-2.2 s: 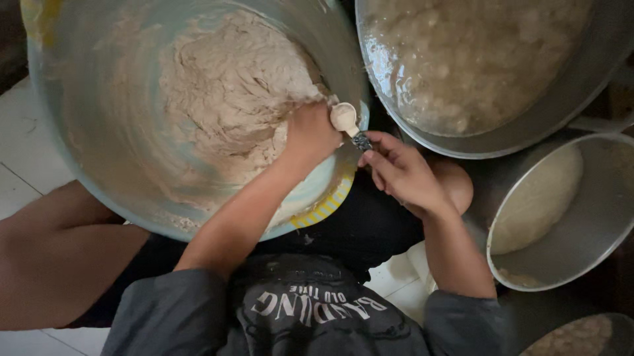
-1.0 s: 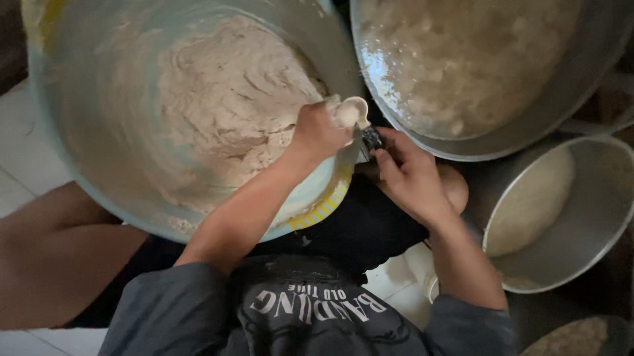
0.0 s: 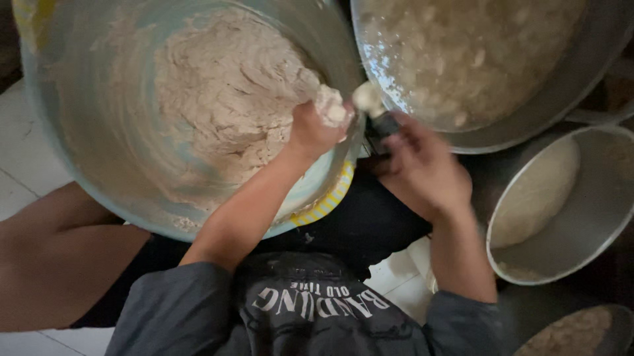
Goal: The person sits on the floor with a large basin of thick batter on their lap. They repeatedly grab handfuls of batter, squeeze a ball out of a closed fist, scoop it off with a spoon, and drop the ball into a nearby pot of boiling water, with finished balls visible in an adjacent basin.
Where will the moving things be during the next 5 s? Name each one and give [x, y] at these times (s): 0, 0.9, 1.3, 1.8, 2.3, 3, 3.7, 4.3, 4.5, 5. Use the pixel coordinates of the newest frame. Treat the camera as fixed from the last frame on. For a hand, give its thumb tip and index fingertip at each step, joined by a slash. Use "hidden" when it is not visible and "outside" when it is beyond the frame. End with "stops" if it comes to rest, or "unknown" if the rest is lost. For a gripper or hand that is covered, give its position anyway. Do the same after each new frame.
white spoon with black handle: [378, 116] [494, 33] [516, 26] [473, 29] [427, 53] [405, 102] [369, 131] [438, 87] [489, 73] [395, 124]
mound of thick beige batter: [236, 91] [262, 93] [273, 101] [258, 89] [257, 81] [255, 81] [254, 84] [259, 93] [259, 91] [257, 86]
left hand: [348, 104]/[337, 104] [269, 89]/[267, 91] [277, 36]/[262, 26] [249, 153]/[242, 139] [329, 109]/[326, 95] [335, 107]/[313, 100] [350, 119]/[339, 113] [233, 99]/[211, 91] [276, 113]/[261, 99] [353, 114]/[340, 110]
right hand: [400, 140]/[399, 117] [489, 57]/[499, 40] [493, 56]/[502, 50] [465, 53]/[474, 45] [428, 83]/[426, 74] [415, 131]/[410, 108] [379, 156]/[382, 128] [444, 118]/[440, 100] [487, 98]/[501, 75] [415, 146]/[412, 128]

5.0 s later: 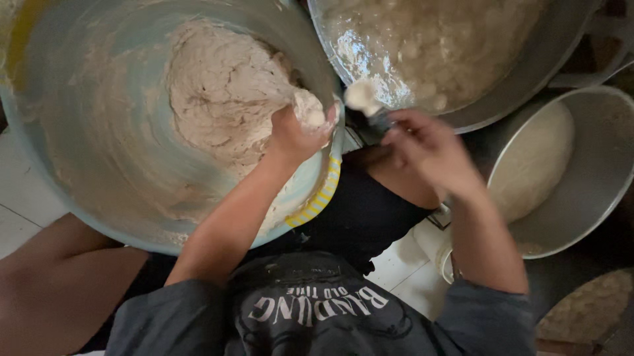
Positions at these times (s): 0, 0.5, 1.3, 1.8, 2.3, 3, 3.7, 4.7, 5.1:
white spoon with black handle: [375, 115] [372, 116] [338, 128] [427, 51] [465, 19] [355, 114] [353, 112] [463, 23] [362, 109]
left hand: [333, 111]/[319, 108] [320, 117]/[298, 112] [331, 118]/[317, 109] [297, 106]/[265, 90] [321, 108]/[311, 102] [326, 110]/[308, 104] [319, 109]/[310, 107] [294, 116]/[288, 110] [332, 105]/[320, 103]
right hand: [398, 134]/[394, 116] [385, 141]/[379, 118] [352, 148]/[347, 123] [425, 73]/[426, 53] [460, 48]/[470, 36] [378, 128]/[366, 117] [370, 134]/[362, 114] [464, 47]/[475, 30] [385, 129]/[378, 111]

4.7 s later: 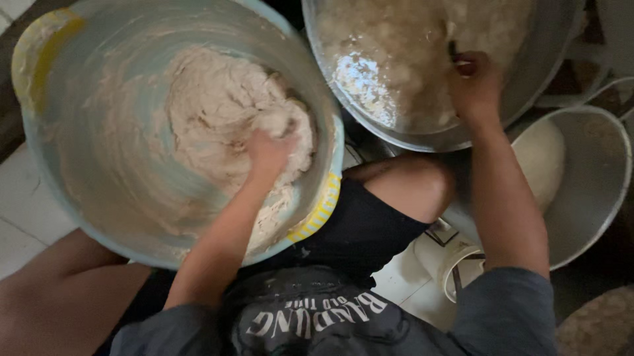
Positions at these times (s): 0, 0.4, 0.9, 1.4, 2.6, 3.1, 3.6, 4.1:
white spoon with black handle: [453, 47] [359, 128] [391, 91] [374, 119] [459, 27] [332, 134] [423, 62] [339, 137]
left hand: [294, 135]/[288, 129] [330, 124]/[319, 122] [311, 125]/[288, 120] [324, 126]/[312, 129] [313, 121]/[304, 110] [321, 128]/[317, 120] [313, 115]/[301, 112] [325, 129]/[315, 124]
right hand: [454, 69]/[465, 53] [381, 147]/[374, 130] [402, 119]/[396, 96] [397, 137]/[392, 120] [447, 62]/[454, 48] [349, 151]/[341, 134] [427, 84]/[433, 57] [351, 156]/[345, 133]

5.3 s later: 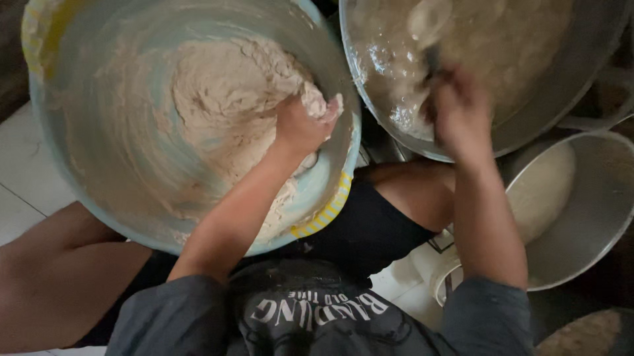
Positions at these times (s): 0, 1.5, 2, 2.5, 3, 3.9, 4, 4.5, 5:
white spoon with black handle: [431, 51] [340, 126] [396, 43] [413, 10] [348, 124] [528, 54] [516, 51] [465, 69] [440, 45]
mound of thick beige batter: [241, 109] [237, 106] [256, 112] [248, 107] [246, 107] [255, 119] [264, 127] [248, 123] [256, 114]
left hand: [336, 101]/[322, 108] [325, 114]/[320, 104] [217, 57]/[200, 72] [328, 112]/[315, 102] [333, 115]/[328, 109] [328, 133]/[317, 116] [297, 109]/[287, 85] [231, 160]/[227, 148] [263, 134]/[276, 131]
right hand: [434, 84]/[430, 69] [357, 148]/[352, 121] [395, 69]/[395, 45] [414, 45]/[424, 22] [365, 142]/[359, 119] [514, 73]/[520, 62] [506, 68]/[509, 63] [453, 76]/[468, 66] [432, 71]/[446, 59]

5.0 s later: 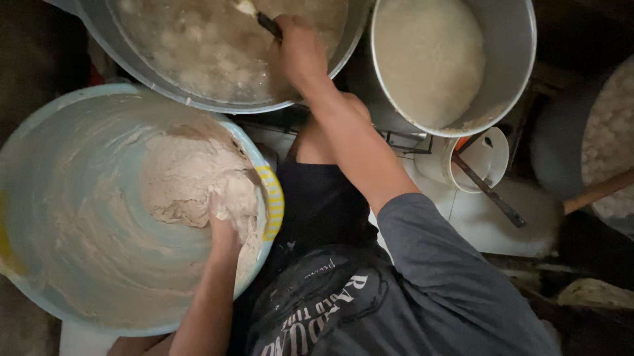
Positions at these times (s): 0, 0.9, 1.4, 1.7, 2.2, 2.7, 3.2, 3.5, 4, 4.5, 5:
white spoon with black handle: [262, 18] [252, 148] [250, 157] [301, 53] [275, 120] [266, 155] [302, 83] [250, 165] [275, 88] [259, 147] [250, 133]
mound of thick beige batter: [201, 183] [171, 187] [177, 190] [202, 188] [162, 192] [171, 193] [168, 198] [170, 196] [175, 193] [162, 200] [194, 196]
left hand: [218, 192]/[229, 181] [239, 155]/[229, 158] [228, 175]/[212, 181] [194, 191]/[180, 205] [243, 153]/[235, 163] [255, 165]/[235, 163] [241, 162]/[233, 160] [259, 165]/[246, 159] [247, 166]/[230, 166] [243, 163]/[226, 161] [231, 204]/[222, 209]
right hand: [277, 39]/[277, 21] [272, 153]/[261, 140] [270, 157]/[257, 153] [317, 70]/[303, 46] [302, 124]/[294, 111] [291, 159]/[275, 144] [314, 99]/[304, 81] [271, 173]/[252, 154] [296, 104]/[278, 84] [286, 153]/[270, 134] [274, 137]/[258, 125]

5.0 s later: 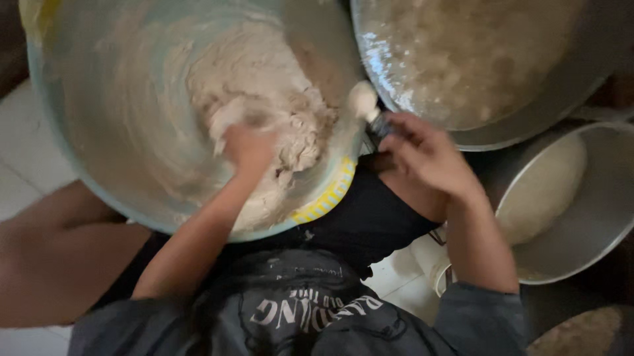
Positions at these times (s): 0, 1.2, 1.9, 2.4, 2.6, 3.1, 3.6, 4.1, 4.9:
white spoon with black handle: [374, 118] [372, 129] [379, 129] [401, 106] [476, 67] [453, 87] [373, 120] [500, 59] [430, 69]
mound of thick beige batter: [258, 104] [249, 95] [250, 100] [258, 100] [259, 102] [252, 98] [250, 93] [249, 94] [254, 98]
left hand: [280, 138]/[267, 134] [342, 125]/[331, 113] [353, 123]/[343, 122] [304, 82]/[269, 80] [298, 86]/[253, 72] [352, 107]/[338, 107] [345, 119]/[332, 109] [342, 106]/[330, 112] [320, 93]/[286, 68]
right hand: [392, 140]/[385, 116] [393, 147]/[385, 126] [399, 152]/[395, 127] [414, 126]/[407, 107] [467, 87]/[469, 67] [462, 119]/[459, 99] [394, 139]/[384, 119] [488, 91]/[495, 68] [435, 95]/[431, 73]

